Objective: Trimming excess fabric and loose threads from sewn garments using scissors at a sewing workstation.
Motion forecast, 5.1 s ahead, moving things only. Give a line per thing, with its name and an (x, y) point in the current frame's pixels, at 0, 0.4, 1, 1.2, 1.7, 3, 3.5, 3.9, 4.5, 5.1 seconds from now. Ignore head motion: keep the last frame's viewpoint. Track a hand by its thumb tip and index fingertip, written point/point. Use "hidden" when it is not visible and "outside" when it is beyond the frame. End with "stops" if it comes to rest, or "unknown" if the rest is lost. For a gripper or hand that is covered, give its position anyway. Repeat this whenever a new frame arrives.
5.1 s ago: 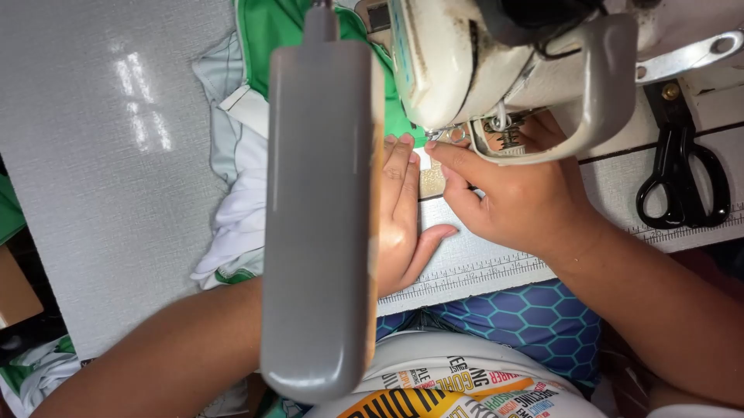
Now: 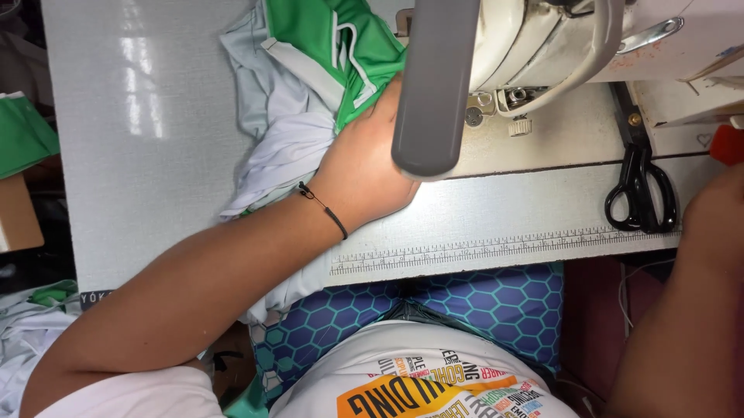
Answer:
black tailor scissors: (636, 157) (636, 157) (602, 197) (457, 337) (399, 315) (458, 302) (461, 365) (462, 354) (497, 318) (636, 141)
white shirt with green collar: (305, 122) (240, 128) (192, 335) (195, 338) (183, 344) (230, 321) (266, 320) (289, 292) (289, 308) (289, 308)
left hand: (419, 149)/(432, 87) (402, 118)/(333, 51) (356, 264)/(297, 240) (310, 279)/(294, 232) (325, 277)/(299, 233) (263, 310)/(259, 304) (349, 297)/(346, 297) (372, 284)/(369, 285) (381, 319)/(392, 315) (243, 377)/(226, 379)

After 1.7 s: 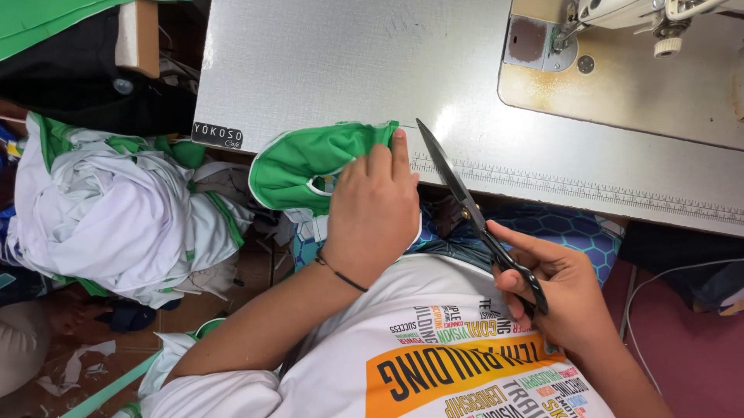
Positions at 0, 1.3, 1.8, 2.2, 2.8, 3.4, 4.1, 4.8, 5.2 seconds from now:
black tailor scissors: (479, 223) (522, 236) (525, 279) (526, 272) (562, 251) (714, 137) (741, 142) stops
white shirt with green collar: (305, 180) (392, 140) (449, 129) (458, 123) (450, 139) (450, 139) (440, 144) (527, 231) (539, 251)
left hand: (410, 181)/(402, 132) (373, 176)/(369, 171) (460, 179)/(455, 180) (472, 181)/(470, 181) (482, 206)/(487, 210) (365, 212)/(362, 200) (424, 195)/(407, 207) (537, 264)/(537, 270) (489, 265)/(413, 263)
right hand: (496, 275)/(494, 224) (535, 288)/(506, 243) (527, 342)/(509, 280) (523, 334)/(511, 276) (550, 308)/(554, 257) (679, 182)/(709, 154) (606, 322)/(591, 300) (611, 220)/(584, 208) (685, 223)/(654, 221)

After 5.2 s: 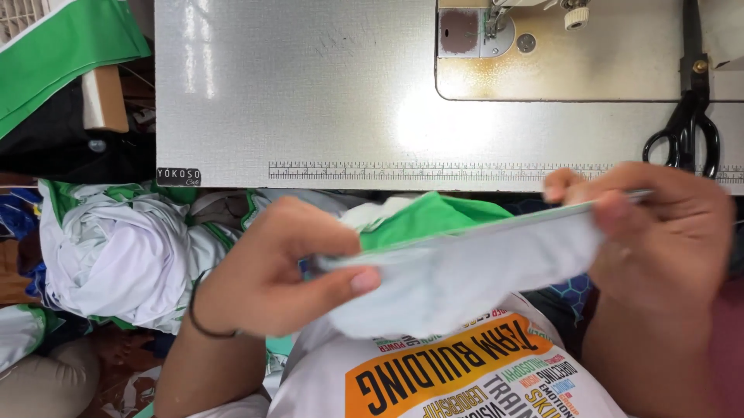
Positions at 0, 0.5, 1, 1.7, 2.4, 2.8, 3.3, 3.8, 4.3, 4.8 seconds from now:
white shirt with green collar: (448, 255) (415, 269) (491, 299) (437, 262) (468, 278) (458, 260) (442, 248) (414, 281) (365, 351) (435, 343)
left hand: (377, 281)/(318, 285) (441, 315)/(425, 277) (359, 306)/(373, 310) (409, 265)/(434, 238) (419, 290)/(425, 289) (421, 281)/(405, 258) (406, 227)/(424, 221) (399, 286)/(386, 279) (215, 321)/(213, 299) (453, 379)/(434, 340)
right hand: (609, 204)/(587, 204) (486, 235)/(466, 202) (693, 296)/(682, 303) (504, 238)/(472, 203) (596, 265)/(575, 262) (542, 232)/(527, 227) (520, 227)/(508, 228) (480, 242)/(461, 233) (531, 369)/(521, 340) (497, 385)/(488, 341)

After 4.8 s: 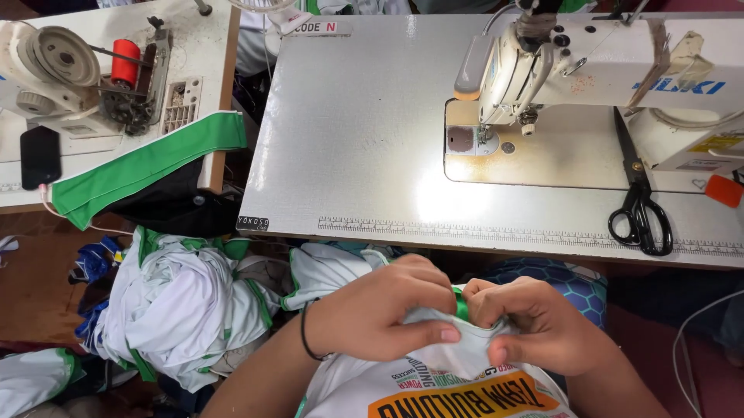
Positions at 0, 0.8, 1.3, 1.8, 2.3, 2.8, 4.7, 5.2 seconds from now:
white shirt with green collar: (448, 325) (407, 321) (415, 307) (367, 300) (350, 283) (356, 291) hidden outside
left hand: (460, 342)/(447, 334) (352, 283)/(340, 258) (426, 278)/(411, 284) (345, 231)/(341, 231) (411, 282)/(406, 268) (404, 306)/(402, 298) unknown
right hand: (495, 356)/(493, 347) (501, 318)/(477, 314) (434, 293)/(431, 288) (427, 314)/(414, 292) (434, 309)/(424, 285) (432, 287)/(419, 277) (452, 283)/(444, 275) (441, 291)/(439, 280)

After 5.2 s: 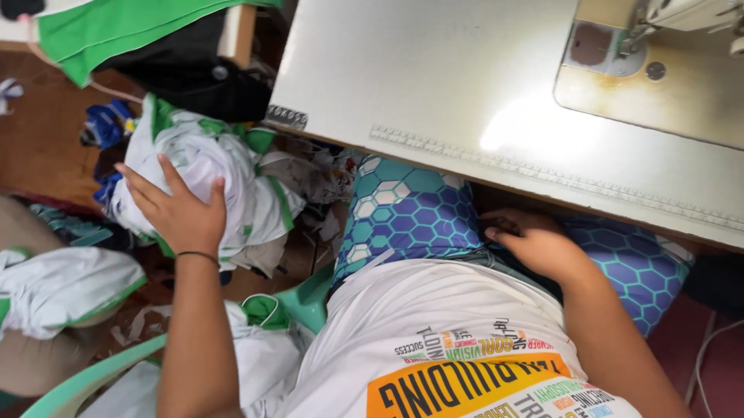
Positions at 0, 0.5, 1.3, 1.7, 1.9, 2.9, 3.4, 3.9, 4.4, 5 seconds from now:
white shirt with green trim: (198, 174) (194, 178) (200, 189) hidden hidden (508, 6) (476, 22) (511, 66) (490, 100) (602, 225)
left hand: (223, 189)/(172, 165) (242, 191)/(189, 177) (205, 182)/(184, 166) unknown
right hand: (484, 229)/(481, 216) (479, 226)/(476, 216) (494, 220)/(493, 205) (490, 222)/(488, 211) (487, 220)/(484, 211) (484, 221)/(474, 210) (479, 212)/(474, 209) (567, 263)/(533, 238) (564, 159)/(573, 182) (596, 242)/(617, 244)

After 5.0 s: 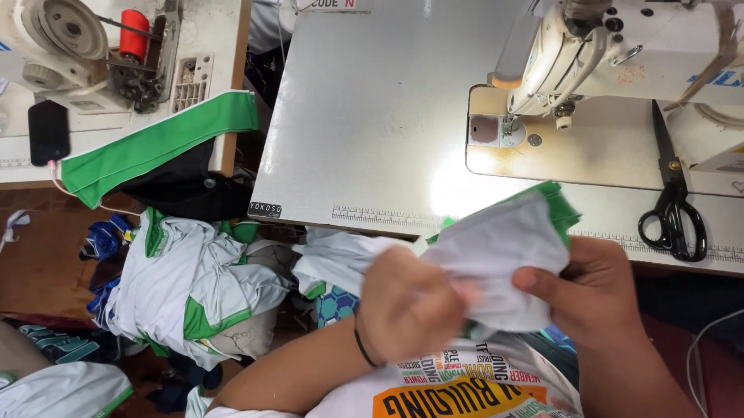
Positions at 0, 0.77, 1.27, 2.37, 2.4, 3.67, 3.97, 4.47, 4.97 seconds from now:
black tailor scissors: (672, 186) (672, 186) (672, 186) (672, 186) (672, 186) (680, 194) (697, 217) (581, 309) (553, 324)
white shirt with green trim: (488, 261) (486, 314) (467, 273) (444, 254) (444, 255) (446, 276) (435, 271) (442, 270) (453, 286)
left hand: (482, 292)/(455, 282) (463, 289)/(470, 286) (443, 247)/(459, 242) (442, 211)/(454, 217) (442, 210)/(452, 216) (476, 258)/(465, 277) (467, 239)/(458, 254) (477, 250)/(469, 264) (492, 269)/(427, 265)
right hand: (520, 278)/(538, 278) (565, 289)/(563, 288) (525, 249)/(527, 261) (480, 212)/(475, 220) (479, 211)/(475, 219) (667, 229)/(681, 201) (689, 238)/(704, 211) (637, 393)/(586, 303) (576, 407)/(553, 309)

